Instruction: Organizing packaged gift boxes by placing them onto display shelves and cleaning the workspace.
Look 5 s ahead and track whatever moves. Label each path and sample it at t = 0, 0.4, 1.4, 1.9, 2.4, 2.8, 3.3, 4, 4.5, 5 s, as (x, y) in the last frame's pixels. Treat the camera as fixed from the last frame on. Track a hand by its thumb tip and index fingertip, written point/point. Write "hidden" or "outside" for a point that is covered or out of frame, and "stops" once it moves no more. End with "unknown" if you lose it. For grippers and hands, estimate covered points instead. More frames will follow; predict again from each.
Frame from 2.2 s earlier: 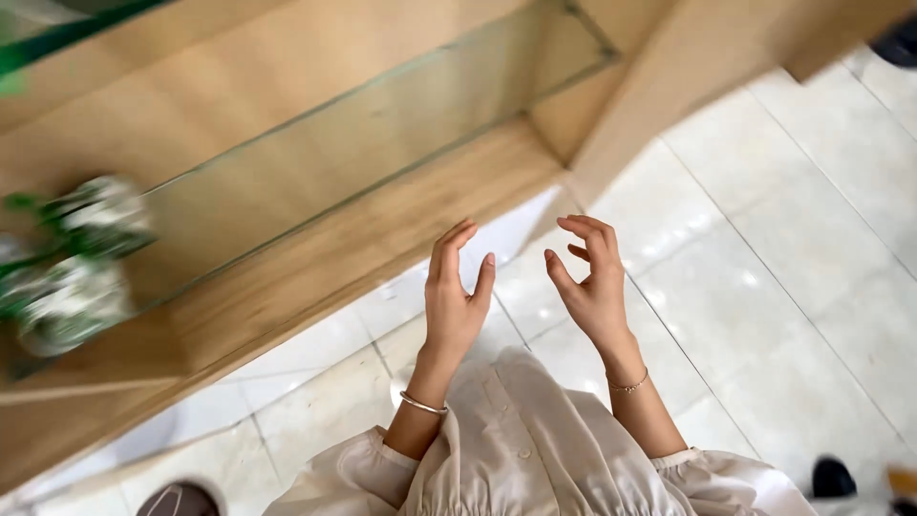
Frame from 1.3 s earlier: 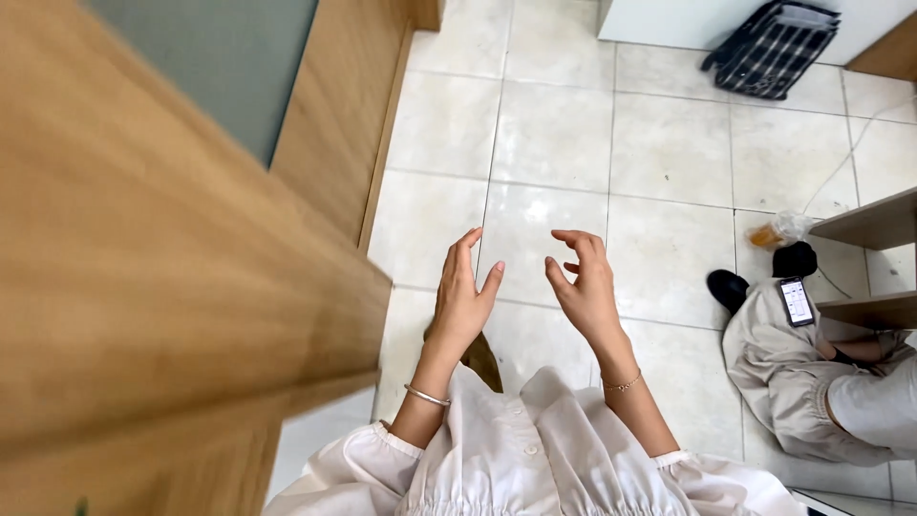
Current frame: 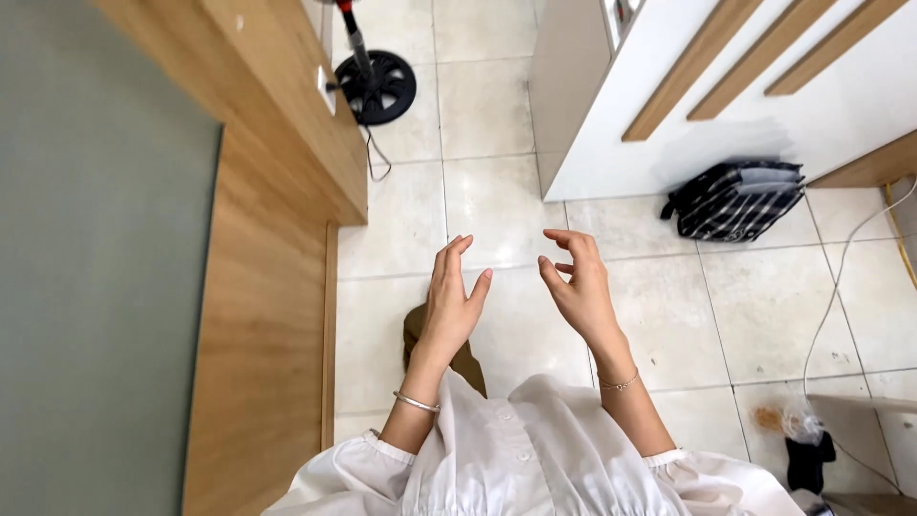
left hand: (488, 272)/(467, 238) (471, 50)/(460, 21) outside outside outside outside outside outside outside outside
right hand: (541, 257)/(545, 233) (514, 54)/(521, 35) outside outside outside outside outside outside outside outside

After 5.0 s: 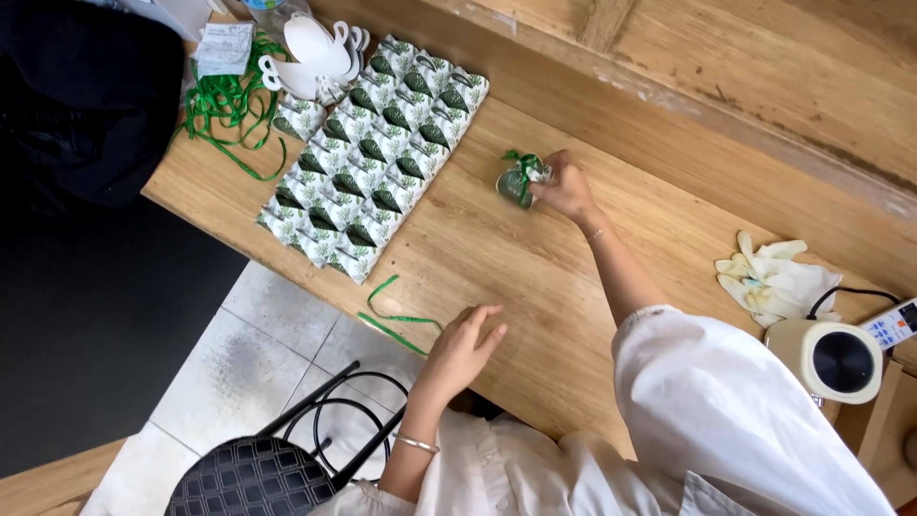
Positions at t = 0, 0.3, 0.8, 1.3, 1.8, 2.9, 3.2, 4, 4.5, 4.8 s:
leaf-print gift box with green bow: (523, 181) (503, 236) (475, 335) outside outside outside outside outside outside outside
left hand: (502, 328)/(495, 310) (465, 287)/(450, 261) (457, 355)/(440, 314) outside outside outside outside outside outside outside
right hand: (531, 187)/(547, 163) (526, 228)/(521, 215) (493, 330)/(477, 305) outside outside outside outside outside outside unknown

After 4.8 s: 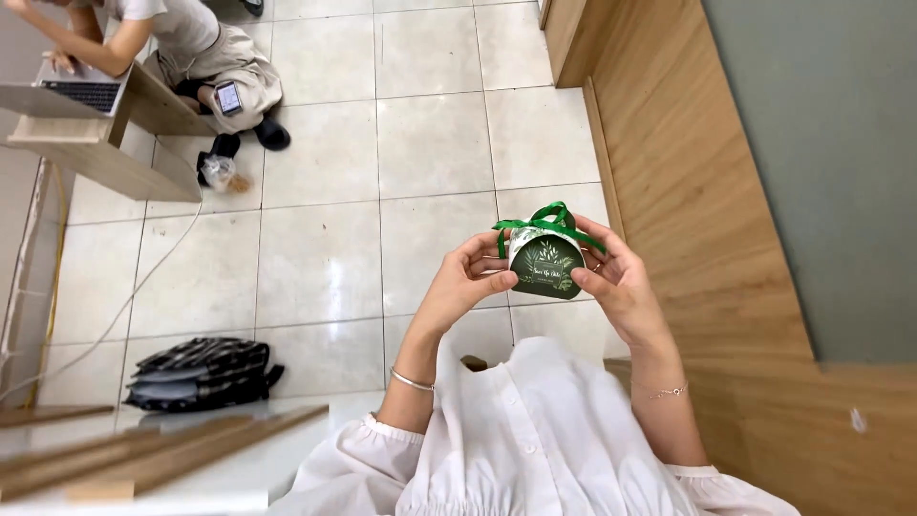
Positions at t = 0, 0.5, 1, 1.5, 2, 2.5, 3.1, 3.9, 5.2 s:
leaf-print gift box with green bow: (546, 257) outside outside outside outside outside outside outside outside
left hand: (516, 277)/(510, 234) (537, 2)/outside outside outside outside outside outside outside outside
right hand: (573, 273)/(574, 219) outside outside outside outside outside outside outside outside

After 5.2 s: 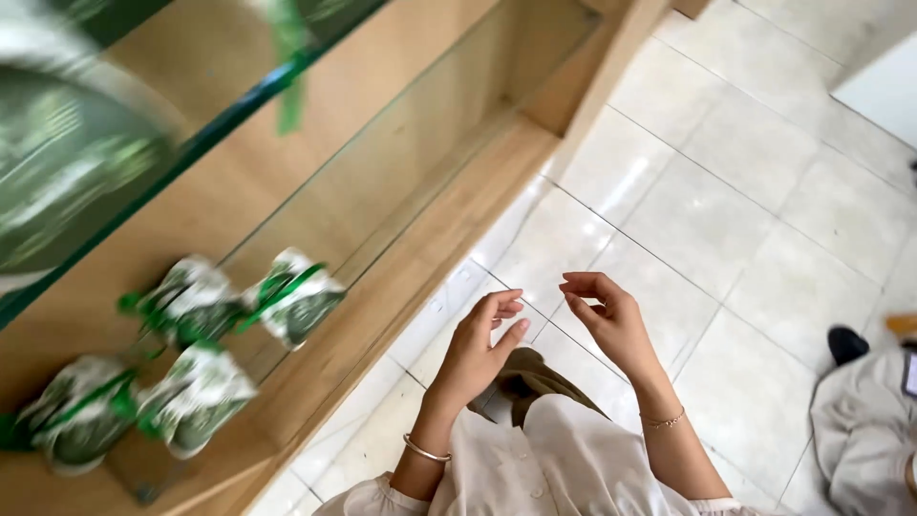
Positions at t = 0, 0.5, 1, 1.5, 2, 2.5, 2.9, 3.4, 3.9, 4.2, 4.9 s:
left hand: (527, 323)/(519, 293) (699, 249)/(676, 217) (832, 185)/(810, 158) outside outside outside outside outside outside outside outside
right hand: (570, 296)/(565, 279) (744, 262)/(747, 244) (875, 199)/(869, 189) outside outside outside outside outside outside outside outside

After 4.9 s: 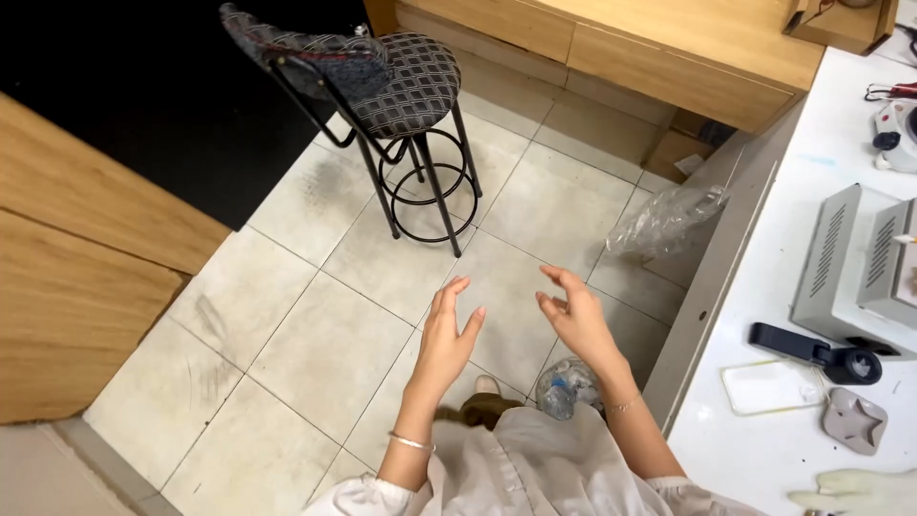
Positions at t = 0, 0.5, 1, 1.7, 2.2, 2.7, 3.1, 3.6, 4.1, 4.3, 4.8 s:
short green ribbon piece: hidden outside outside outside (480, 5) outside hidden hidden hidden hidden hidden
left hand: (482, 309)/(467, 278) (525, 155)/(521, 132) (542, 67)/(530, 63) outside (516, 9)/(514, 2) outside outside outside outside outside outside
right hand: (539, 294)/(542, 266) (549, 171)/(556, 154) (539, 42)/(544, 36) outside outside outside outside outside outside outside outside

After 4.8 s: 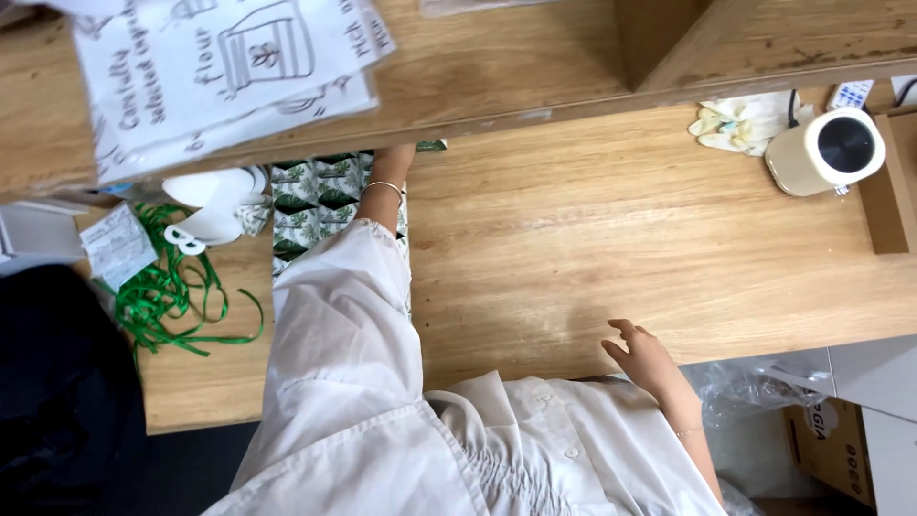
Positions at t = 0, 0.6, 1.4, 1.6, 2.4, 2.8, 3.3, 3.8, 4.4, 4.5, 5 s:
white paper tissue: hidden hidden hidden hidden hidden outside outside outside (331, 349) (409, 338) (605, 336)
left hand: (418, 117)/(415, 106) (479, 250)/(471, 206) (513, 370)/(510, 363) (436, 404)/(433, 391) outside outside outside outside (293, 374)/(271, 339) (375, 348)/(359, 324) (621, 407)/(616, 346)
right hand: (603, 342)/(613, 322) (583, 343)/(590, 319) (564, 384)/(558, 355) (532, 378)/(516, 351) outside outside outside unknown

